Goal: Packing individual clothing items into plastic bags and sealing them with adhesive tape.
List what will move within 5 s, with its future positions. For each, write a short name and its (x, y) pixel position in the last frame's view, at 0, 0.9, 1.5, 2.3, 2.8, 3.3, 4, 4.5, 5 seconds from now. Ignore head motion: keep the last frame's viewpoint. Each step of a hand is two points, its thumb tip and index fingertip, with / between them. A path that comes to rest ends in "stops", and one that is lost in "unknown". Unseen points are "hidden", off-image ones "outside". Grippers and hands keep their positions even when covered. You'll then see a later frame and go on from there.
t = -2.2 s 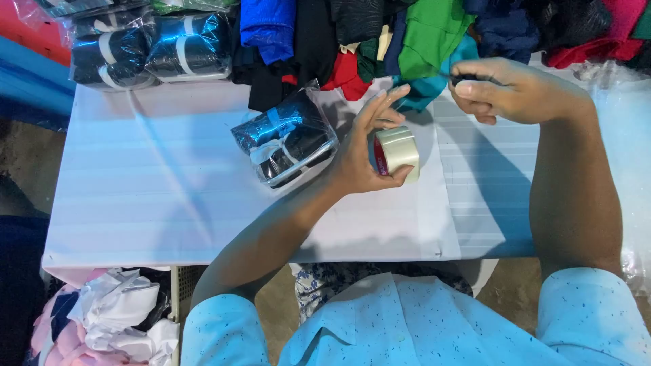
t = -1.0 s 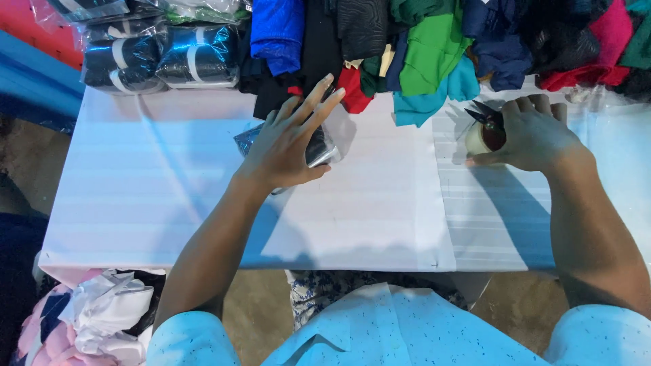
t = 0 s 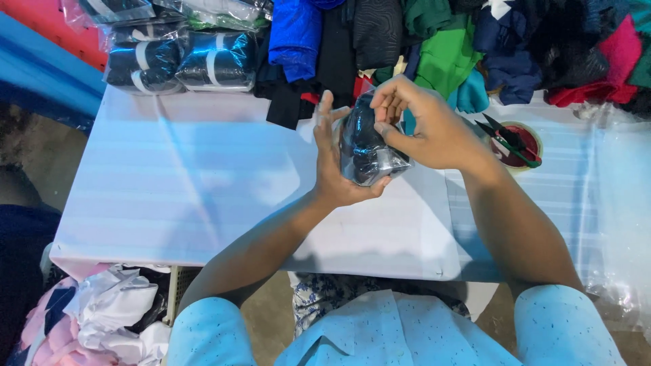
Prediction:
black garment in clear plastic bag: (370, 144) (387, 158) (390, 157) (393, 155) (386, 155) stops
left hand: (392, 177)/(317, 118) (400, 195)/(364, 151) (398, 195)/(358, 144) (399, 196)/(370, 138) (397, 197)/(368, 133) (397, 197)/(366, 134) (398, 198)/(369, 134) (398, 198)/(369, 134) (397, 195)/(364, 129)
right hand: (381, 126)/(373, 107) (374, 147)/(374, 109) (379, 138)/(382, 132) (411, 157)/(411, 154) (389, 164)/(393, 159) (386, 168)/(391, 159) (382, 169)/(390, 158) (382, 183)/(387, 154) (380, 176)/(383, 152)

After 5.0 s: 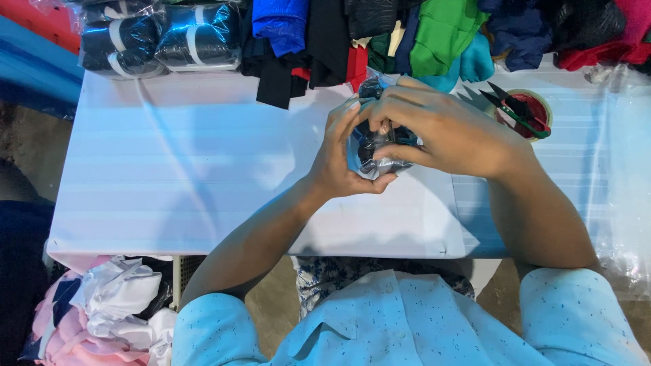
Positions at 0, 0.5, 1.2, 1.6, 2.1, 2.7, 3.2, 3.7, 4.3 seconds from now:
left hand: (395, 177)/(357, 108) (397, 183)/(349, 84) (391, 174)/(338, 81) (392, 176)/(338, 79) (397, 187)/(350, 87) (393, 181)/(343, 83) (391, 179)/(340, 82) (379, 185)/(346, 78) (375, 166)/(358, 84)
right hand: (375, 159)/(378, 132) (380, 125)/(386, 127) (363, 126)/(364, 110) (384, 97)/(376, 40) (407, 184)/(370, 43) (381, 138)/(383, 21) (376, 81)/(370, 66) (382, 82)/(371, 70) (394, 68)/(386, 70)

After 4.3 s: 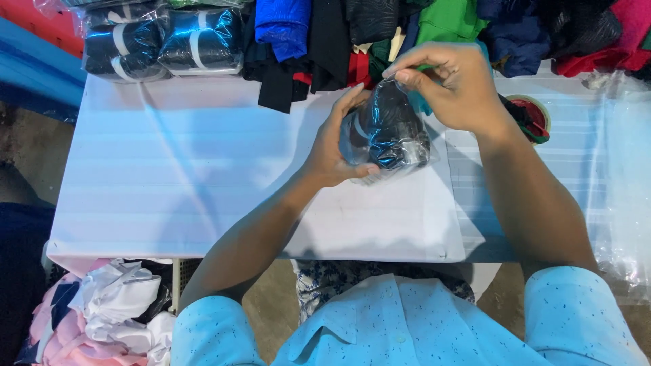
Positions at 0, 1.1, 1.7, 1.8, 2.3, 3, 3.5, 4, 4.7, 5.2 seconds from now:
black garment in clear plastic bag: (388, 130) (387, 128) (392, 119) (384, 108) (375, 116) (376, 116) (379, 119) (379, 121) (380, 122) (377, 117)
left hand: (378, 168)/(361, 87) (363, 149)/(372, 93) (379, 169)/(355, 87) (380, 156)/(347, 82) (327, 95)/(323, 91) (320, 105)/(329, 97) (327, 113)/(324, 99) (335, 109)/(350, 97) (336, 110)/(353, 111) (303, 93)/(342, 97)
right hand: (397, 71)/(389, 73) (414, 92)/(388, 92) (417, 125)/(433, 80) (416, 118)/(434, 47) (404, 145)/(418, 72) (439, 85)/(441, 106) (437, 104)/(438, 108) (426, 105)/(421, 98) (428, 112)/(430, 119) (431, 103)/(430, 113)

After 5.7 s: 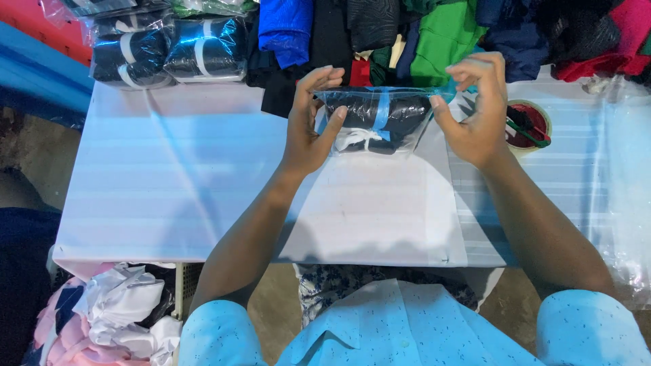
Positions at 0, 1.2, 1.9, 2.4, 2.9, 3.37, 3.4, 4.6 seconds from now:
black garment in clear plastic bag: (376, 121) (370, 118) (362, 139) (373, 168) stops
roll of clear tape with red core: (524, 127) (524, 127) (496, 118) (455, 129) (407, 107) (387, 113) (388, 112) (373, 138)
black and green thread snips: (524, 124) (524, 124) (511, 113) (504, 127) (554, 29) (431, 55) (431, 55) (423, 106)
left hand: (342, 108)/(330, 70) (316, 103)/(331, 86) (333, 103)/(338, 94) (446, 162)/(440, 94) (404, 126)/(398, 79) (391, 123)/(387, 79) (392, 124)/(387, 78) (381, 115)/(397, 72)
right hand: (436, 95)/(450, 72) (471, 120)/(506, 77) (484, 140)/(507, 136) (450, 147)/(452, 150) (483, 43)/(495, 37) (401, 83)/(405, 88) (402, 80)/(407, 86) (387, 93)/(393, 95)

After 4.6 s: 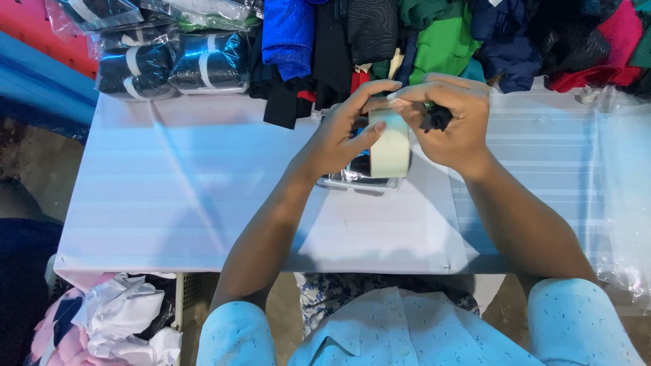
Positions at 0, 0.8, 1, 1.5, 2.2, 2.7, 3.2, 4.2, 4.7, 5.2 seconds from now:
black and green thread snips: (434, 114) (430, 90) (431, 89) (451, 34) (473, 88) (493, 99) (516, 77) (499, 67) (511, 60) (493, 99)
left hand: (384, 123)/(398, 83) (401, 149)/(365, 56) (400, 145)/(366, 59) (402, 157)/(370, 67) (407, 160)/(379, 78) (403, 145)/(375, 57) (405, 148)/(389, 81) (409, 158)/(388, 60) (404, 156)/(418, 95) (415, 140)/(431, 90)
right hand: (389, 102)/(394, 104) (396, 83)/(409, 101) (395, 81)/(400, 93) (445, 44)/(420, 41) (402, 102)/(458, 98) (412, 102)/(470, 108) (429, 75)/(490, 85) (417, 80)/(476, 78) (512, 43)/(511, 69) (491, 106)/(479, 103)

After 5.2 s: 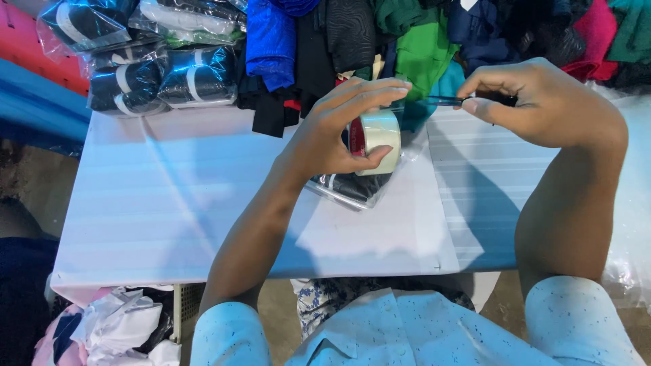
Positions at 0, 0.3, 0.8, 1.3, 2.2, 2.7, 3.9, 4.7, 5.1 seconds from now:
black garment in clear plastic bag: (356, 181) (356, 181) (356, 181) (356, 181) (356, 181) (356, 181) (356, 181) (364, 160) (351, 137)
roll of clear tape with red core: (374, 142) (372, 145) (371, 147) (373, 150) (373, 152) (374, 153) (437, 119) (483, 130) (497, 131)
black and green thread snips: (468, 101) (454, 105) (427, 112) (429, 117) (420, 123) (418, 122) (471, 102) (485, 130) (514, 156)
left hand: (394, 144)/(403, 96) (392, 152)/(389, 82) (394, 160)/(389, 89) (396, 164)/(394, 97) (397, 165)/(395, 98) (398, 162)/(393, 95) (389, 164)/(320, 66) (388, 211)/(390, 117) (381, 175)/(415, 150)
right hand: (467, 107)/(456, 105) (440, 117)/(442, 117) (413, 121)/(422, 118) (415, 130)/(430, 132) (406, 135)/(427, 128) (400, 131)/(411, 134) (431, 147)/(445, 114) (458, 143)/(520, 110) (421, 129)/(427, 106)

